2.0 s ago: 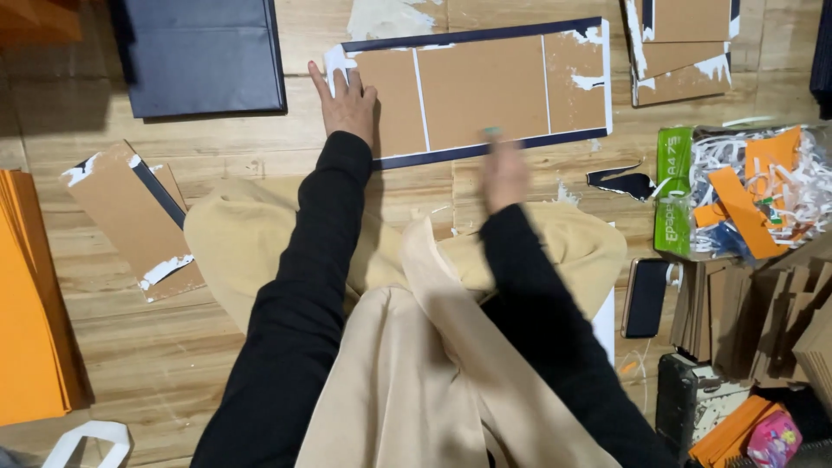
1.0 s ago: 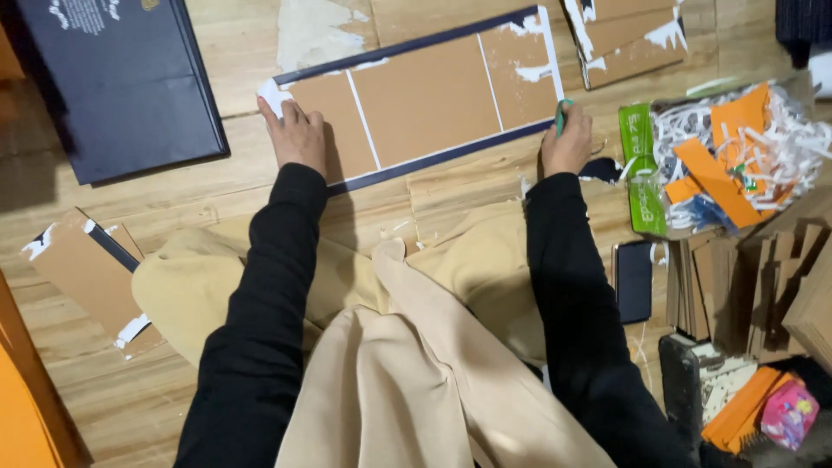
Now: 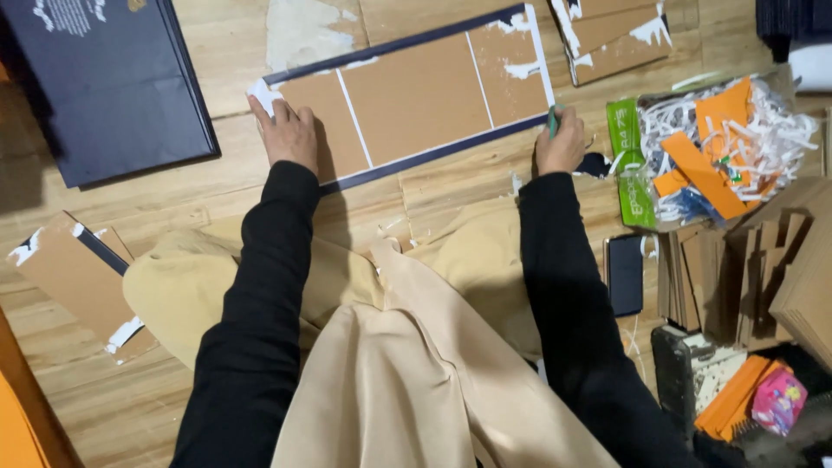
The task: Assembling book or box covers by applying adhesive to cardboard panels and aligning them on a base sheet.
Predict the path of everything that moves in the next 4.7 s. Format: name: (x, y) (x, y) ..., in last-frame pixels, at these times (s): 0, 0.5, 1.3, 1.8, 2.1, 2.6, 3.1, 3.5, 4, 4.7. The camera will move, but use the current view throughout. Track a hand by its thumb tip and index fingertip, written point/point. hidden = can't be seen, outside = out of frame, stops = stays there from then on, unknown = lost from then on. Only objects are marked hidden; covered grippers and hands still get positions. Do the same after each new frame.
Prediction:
long cardboard panel with navy paper wrap: (410, 100) (404, 108) (379, 129) (377, 126) (377, 125) (374, 124) (376, 125) (374, 125) (372, 129) (390, 130)
small green lighter-shaped tool: (553, 121) (547, 123) (525, 147) (323, 64) (472, 41) (412, 39) (492, 19) (496, 32) (460, 34) (225, 100)
left hand: (297, 150)/(297, 121) (287, 175)/(305, 132) (352, 136)/(315, 96) (348, 134)/(315, 91) (348, 131)/(315, 90) (348, 130)/(314, 90) (350, 128)/(314, 88) (350, 129)/(317, 89) (349, 132)/(324, 95) (365, 169)/(357, 167)
right hand: (549, 130)/(557, 115) (542, 133)/(554, 117) (522, 159)/(533, 141) (337, 94)/(321, 66) (477, 62)/(477, 35) (425, 80)/(412, 53) (494, 39)/(494, 14) (494, 54)/(497, 32) (460, 53)/(468, 30) (260, 115)/(234, 98)

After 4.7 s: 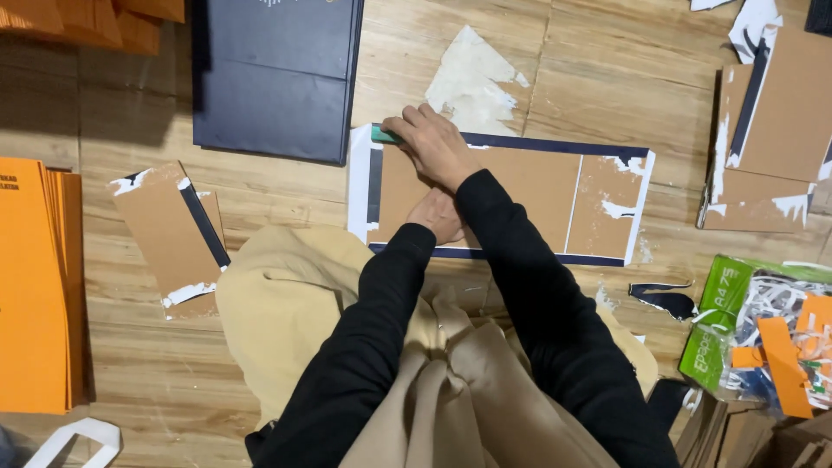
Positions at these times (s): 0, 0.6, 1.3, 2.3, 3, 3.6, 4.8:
long cardboard panel with navy paper wrap: (504, 198) (504, 197) (503, 198) (533, 162) (484, 154) (486, 163) (472, 148)
small green lighter-shaped tool: (385, 134) (401, 137) (669, 292) (669, 292) (669, 292) (669, 292) (615, 248)
left hand: (463, 223)/(455, 217) (473, 228)/(458, 212) (491, 217)/(494, 145) unknown
right hand: (401, 148)/(386, 125) (411, 151)/(400, 128) (590, 263)/(621, 253) (574, 263)/(579, 260) (519, 252)/(538, 244) (503, 267)/(523, 261) (602, 253)/(615, 248)

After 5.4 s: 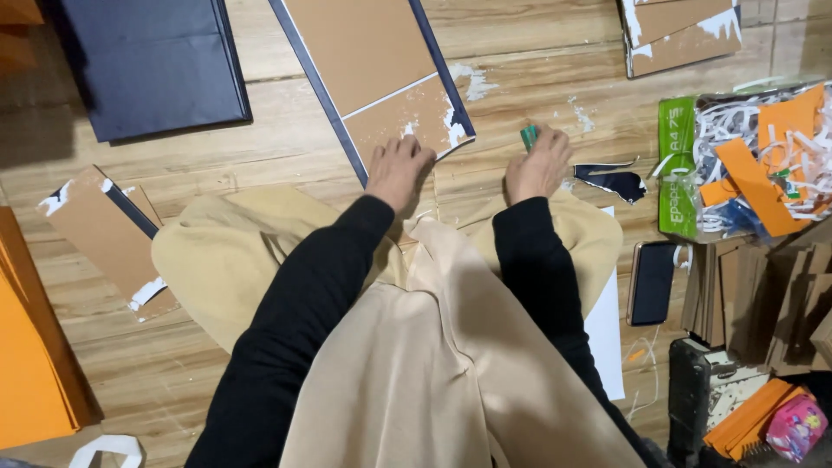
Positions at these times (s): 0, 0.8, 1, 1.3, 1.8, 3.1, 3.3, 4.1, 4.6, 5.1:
small green lighter-shaped tool: (530, 138) (537, 147) (537, 147) (537, 147) (520, 128) (467, 111) (461, 113) (458, 101) (457, 111) (485, 143)
left hand: (425, 168)/(431, 161) (424, 150)/(470, 112) (422, 155)/(467, 114) (423, 159)/(463, 116) (427, 159)/(461, 118) (427, 158)/(455, 81) (427, 160)/(456, 86) (429, 159)/(447, 65) (430, 158)/(452, 65) (432, 162)/(457, 91)
right hand: (521, 161)/(533, 135) (475, 144)/(472, 126) (479, 145)/(479, 122) (475, 153)/(467, 131) (513, 142)/(522, 123) (465, 124)/(472, 109) (463, 131)/(468, 120) (464, 115)/(466, 101) (462, 126)/(465, 116) (487, 152)/(489, 131)

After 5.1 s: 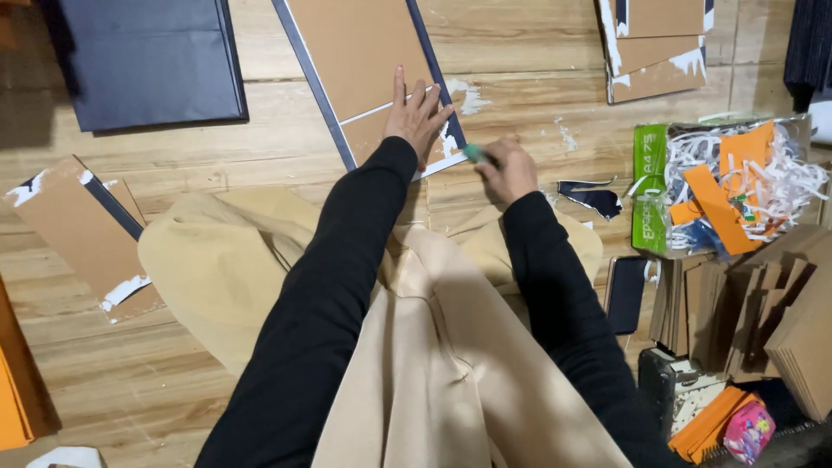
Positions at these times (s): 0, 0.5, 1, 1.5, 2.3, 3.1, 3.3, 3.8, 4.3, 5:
long cardboard panel with navy paper wrap: (365, 62) (367, 63) (369, 67) (367, 71) (367, 61) (378, 73) (378, 71) (375, 66) (395, 58) (395, 52)
small green lighter-shaped tool: (477, 155) (527, 153) (522, 163) (522, 163) (522, 163) (522, 163) (522, 163) (522, 163) (522, 163) (467, 158)
left hand: (426, 170)/(453, 104) (428, 153)/(460, 128) (437, 148)/(458, 130) (460, 139)/(458, 127) (412, 134)/(441, 101) (360, 179)/(382, 91) (362, 175)/(383, 91) (369, 172)/(382, 89) (416, 164)/(409, 90) (423, 159)/(422, 61)
right hand: (479, 163)/(482, 143) (513, 158)/(545, 143) (473, 175)/(470, 157) (410, 199)/(400, 172) (380, 203)/(367, 178) (397, 197)/(380, 182) (395, 196)/(379, 182) (394, 194)/(381, 184) (432, 182)/(426, 178) (473, 170)/(472, 147)

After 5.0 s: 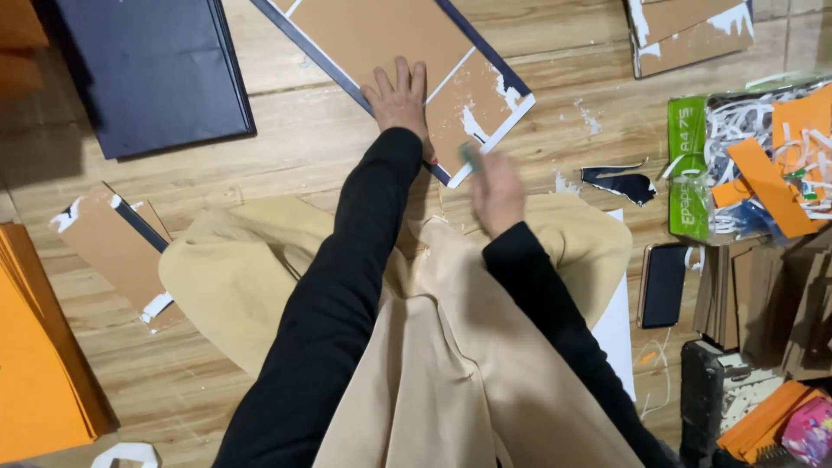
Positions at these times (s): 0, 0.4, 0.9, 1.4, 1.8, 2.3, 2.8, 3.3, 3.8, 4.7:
long cardboard panel with navy paper wrap: (390, 55) (387, 48) (385, 44) (409, 70) (399, 71) (399, 76) (402, 81) (401, 82) (392, 79) (390, 88)
small green lighter-shaped tool: (472, 159) (560, 132) (564, 156) (568, 178) (568, 178) (568, 178) (568, 178) (568, 178) (536, 167) (481, 148)
left hand: (429, 162)/(419, 61) (423, 105)/(424, 76) (416, 141)/(424, 143) (419, 199)/(412, 194) (405, 189)/(389, 188) (386, 182)/(386, 183) (386, 166)/(385, 167) (400, 184)/(390, 175) stops
right hand: (478, 171)/(476, 148) (558, 140)/(568, 129) (530, 85)/(533, 92) (517, 136)/(518, 138) (489, 157)/(494, 150) (459, 180)/(473, 157) (438, 187)/(449, 163) (442, 178)/(454, 154) (534, 157)/(542, 153) (475, 156)/(489, 147)

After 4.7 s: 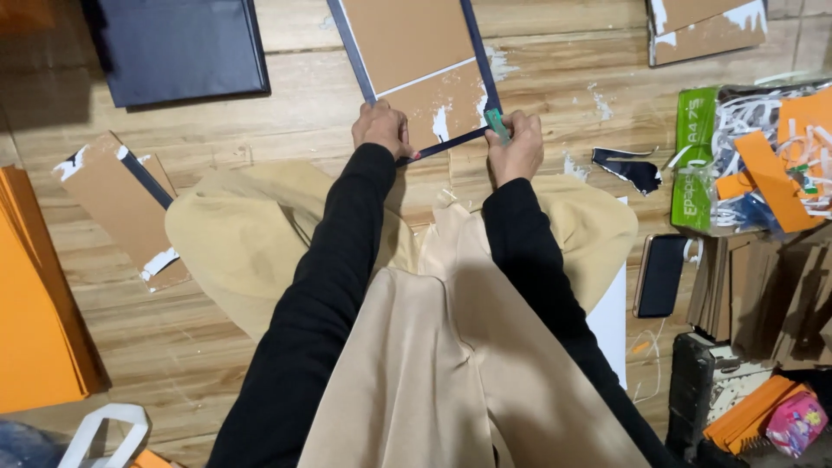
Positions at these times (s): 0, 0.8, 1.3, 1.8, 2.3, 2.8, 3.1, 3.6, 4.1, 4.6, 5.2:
small green lighter-shaped tool: (497, 125) (505, 126) (473, 128) (503, 129) (534, 150) stops
left hand: (413, 151)/(405, 144) (413, 152)/(406, 146) (416, 153)/(406, 145) (413, 154)/(404, 145) (412, 152)/(405, 145) (413, 151)/(406, 145) (413, 148)/(406, 145) (414, 151)/(406, 140) (424, 155)/(402, 119) stops
right hand: (489, 134)/(504, 125) (497, 135)/(509, 128) (467, 139)/(477, 129) (489, 142)/(505, 115) (436, 134)/(447, 132) (441, 134)/(450, 138) (439, 134)/(448, 128) (451, 129)/(454, 126) (552, 4)/(546, 17) (446, 127)/(457, 125) (468, 100)/(475, 103)

